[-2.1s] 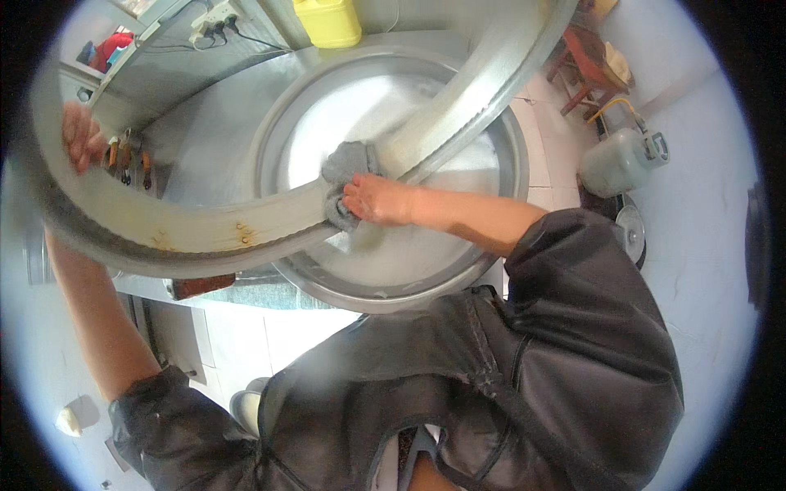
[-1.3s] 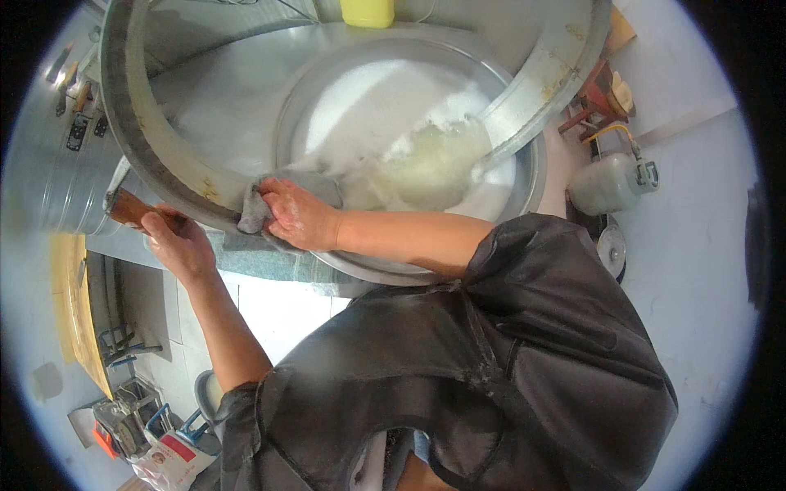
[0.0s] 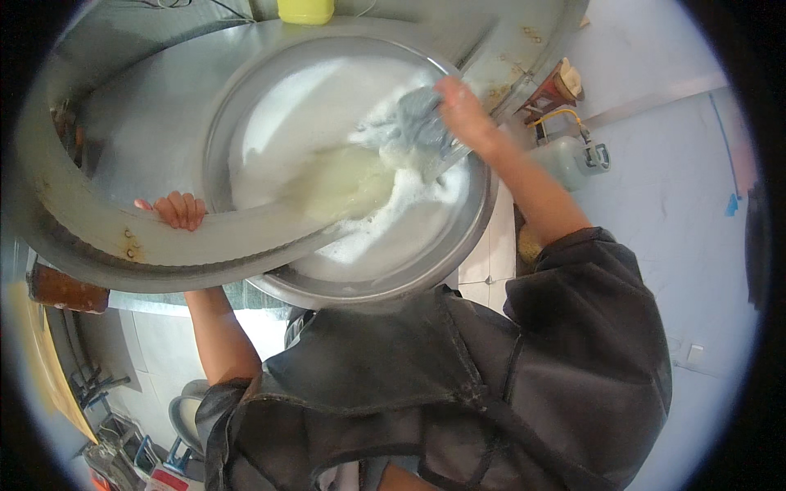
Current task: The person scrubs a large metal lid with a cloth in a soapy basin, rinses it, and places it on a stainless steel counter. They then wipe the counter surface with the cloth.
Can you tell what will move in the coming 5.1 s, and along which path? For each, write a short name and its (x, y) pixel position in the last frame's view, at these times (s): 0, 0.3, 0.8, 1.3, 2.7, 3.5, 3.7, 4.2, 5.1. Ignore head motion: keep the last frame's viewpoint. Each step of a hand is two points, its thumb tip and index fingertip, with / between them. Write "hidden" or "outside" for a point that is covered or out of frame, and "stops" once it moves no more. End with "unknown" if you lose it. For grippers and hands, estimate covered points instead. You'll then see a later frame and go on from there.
large metal steamer ring with wooden handles: (239, 243) (239, 245) (233, 245) (178, 246) (244, 261) (218, 275) (224, 294) (218, 307) (260, 286)
grey dishcloth: (420, 123) (399, 145) (290, 215) (236, 234) (368, 178) (365, 169) (373, 176) (285, 246) (347, 197)
left hand: (137, 207)/(172, 229) (141, 206)/(172, 228) (159, 212)/(183, 220) (153, 210)/(185, 218) (119, 214)/(141, 224) (63, 253)/(78, 249) (76, 283)/(93, 283) (8, 250)/(26, 258) (119, 285)/(132, 277)
right hand: (443, 102)/(436, 94) (417, 154)/(413, 146) (290, 221)/(286, 195) (219, 268)/(227, 251) (350, 218)/(348, 215) (346, 221)/(349, 212) (346, 229)/(351, 222) (299, 264)/(283, 251) (370, 216)/(371, 209)

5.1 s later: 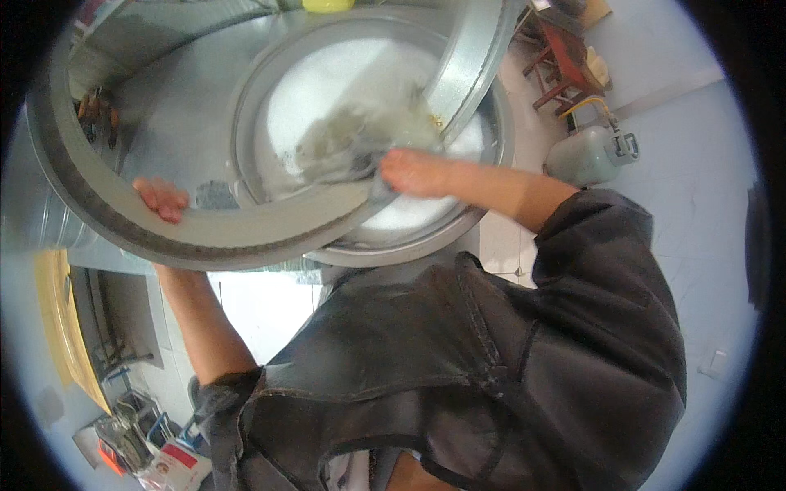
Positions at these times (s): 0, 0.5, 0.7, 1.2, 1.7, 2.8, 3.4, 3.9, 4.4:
large metal steamer ring with wooden handles: (276, 231) (281, 236) (286, 233) (284, 220) (275, 223) (271, 226) (241, 233) (264, 227) (256, 217)
grey dishcloth: (371, 166) (388, 163) (335, 183) (361, 161) (366, 167) (366, 156) (286, 215) (308, 199) (304, 160)
left hand: (142, 216)/(155, 215) (200, 218)/(216, 225) (203, 213)/(221, 225) (174, 202)/(195, 217) (165, 197)/(185, 211) (208, 207)/(225, 210) (205, 194)/(221, 210) (199, 207)/(211, 215) (167, 181)/(182, 200)
right hand: (393, 184)/(394, 178) (386, 188)/(384, 186) (320, 177)/(317, 179) (383, 173)/(381, 162) (354, 190)/(356, 173) (368, 162)/(367, 148) (330, 228)/(312, 211) (329, 212)/(332, 209) (309, 185)/(305, 176)

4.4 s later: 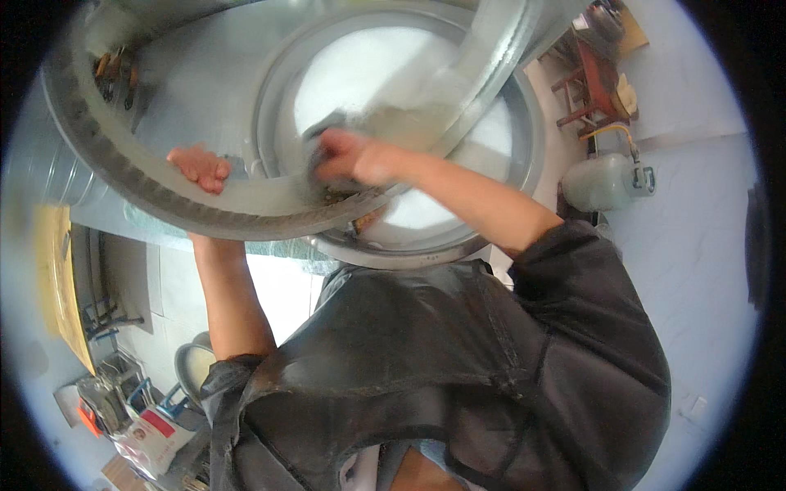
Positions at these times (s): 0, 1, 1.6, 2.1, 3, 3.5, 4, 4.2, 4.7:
large metal steamer ring with wooden handles: (270, 206) (289, 173) (248, 175) (258, 177) (287, 202) (275, 198) (287, 202) (296, 206) (259, 212)
grey dishcloth: (325, 150) (377, 141) (330, 178) (322, 183) (365, 168) (363, 180) (355, 155) (414, 141) (317, 198)
left hand: (180, 158)/(193, 180) (79, 32)/(102, 29) (92, 132)/(117, 97) (187, 208)/(213, 202) (123, 221)/(157, 230) (195, 191)/(204, 163) (213, 178)/(222, 169) (209, 177)/(223, 184) (203, 179)/(227, 190)
right hand: (327, 177)/(324, 166) (400, 152)/(396, 148) (341, 198)/(342, 184) (322, 187)/(316, 174) (372, 188)/(374, 184) (343, 169)/(340, 161) (346, 193)/(344, 176) (409, 169)/(407, 158) (323, 225)/(313, 207)

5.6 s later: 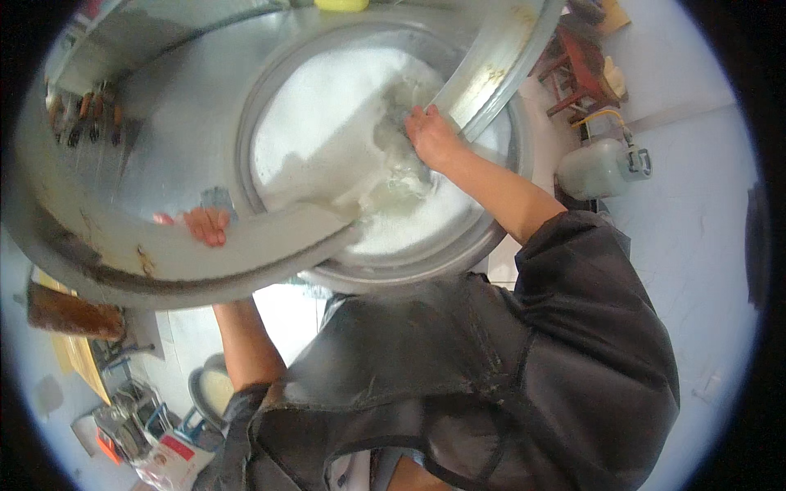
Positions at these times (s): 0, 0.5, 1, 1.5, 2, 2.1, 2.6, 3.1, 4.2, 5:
large metal steamer ring with wooden handles: (270, 245) (243, 253) (251, 255) (304, 226) (303, 230) (302, 229) (257, 244) (305, 247) (292, 116) (225, 92)
grey dishcloth: (403, 137) (305, 188) (311, 220) (443, 128) (458, 93) (446, 98) (362, 196) (445, 128) (376, 120) (357, 113)
left hand: (162, 234)/(175, 217) (158, 227)/(191, 235) (164, 233)/(175, 224) (127, 218)/(139, 210) (75, 193)/(85, 174) (76, 183)/(84, 168) (149, 202)/(165, 208) (155, 214)/(169, 217) (174, 223)/(186, 235) (253, 159)/(232, 161)
right hand: (420, 132)/(414, 121) (288, 214)/(289, 201) (312, 242)/(304, 227) (438, 161)/(436, 155) (458, 134)/(455, 130) (444, 148)/(442, 143) (339, 244)/(339, 228) (459, 172)/(452, 154) (408, 108)/(421, 99) (358, 92)/(367, 81)

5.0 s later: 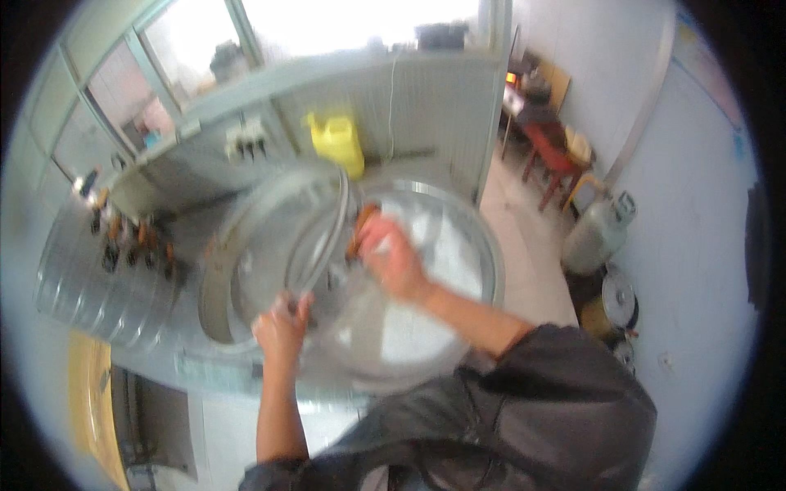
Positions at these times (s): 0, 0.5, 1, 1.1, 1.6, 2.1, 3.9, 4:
large metal steamer ring with wooden handles: (280, 252) (282, 266) (289, 257) (293, 260) (336, 270) (330, 272) (323, 275) (324, 276)
grey dishcloth: (371, 263) (367, 261) (359, 238) (336, 250) (392, 227) (405, 321) (389, 313) (391, 312)
left hand: (302, 299)/(286, 301) (255, 333)/(249, 341) (327, 270)/(314, 237) (336, 285)/(324, 244) (357, 346)/(359, 297) (346, 285)/(350, 243) (357, 240)/(360, 210) (355, 246)/(358, 215)
right hand: (365, 248)/(370, 241) (393, 282)/(392, 264) (367, 239)/(360, 222) (355, 237)/(351, 218) (381, 204)/(371, 208) (401, 304)/(396, 290) (379, 302)/(390, 290) (384, 309)/(393, 295)

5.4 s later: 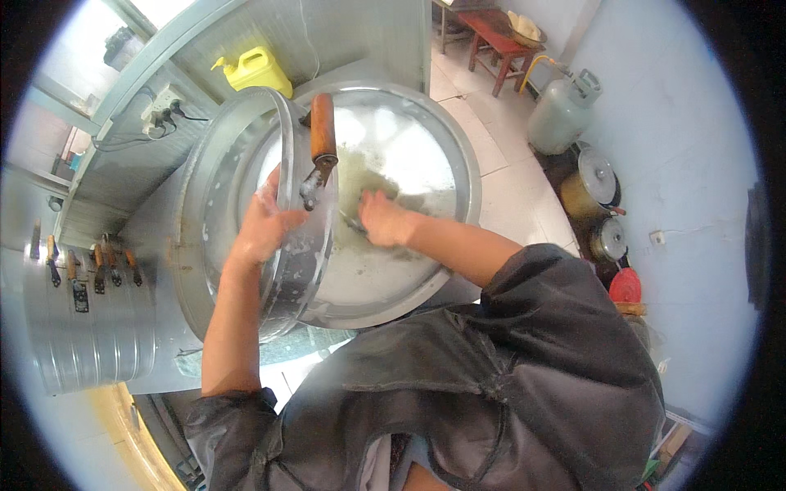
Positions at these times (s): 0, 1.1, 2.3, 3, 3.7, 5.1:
large metal steamer ring with wooden handles: (260, 221) (257, 212) (242, 218) (250, 219) (255, 204) (263, 196)
grey dishcloth: (368, 218) (364, 221) (288, 115) (371, 201) (333, 169) (356, 239)
left hand: (303, 218)/(300, 163) (305, 203)/(300, 152) (318, 200)/(319, 152) (298, 196)/(298, 148) (296, 238)/(287, 186) (286, 233)/(279, 182)
right hand: (368, 225)/(370, 204) (376, 221)/(366, 208) (293, 117)/(288, 99) (372, 218)/(368, 208) (326, 158)/(313, 140) (377, 239)/(372, 230)

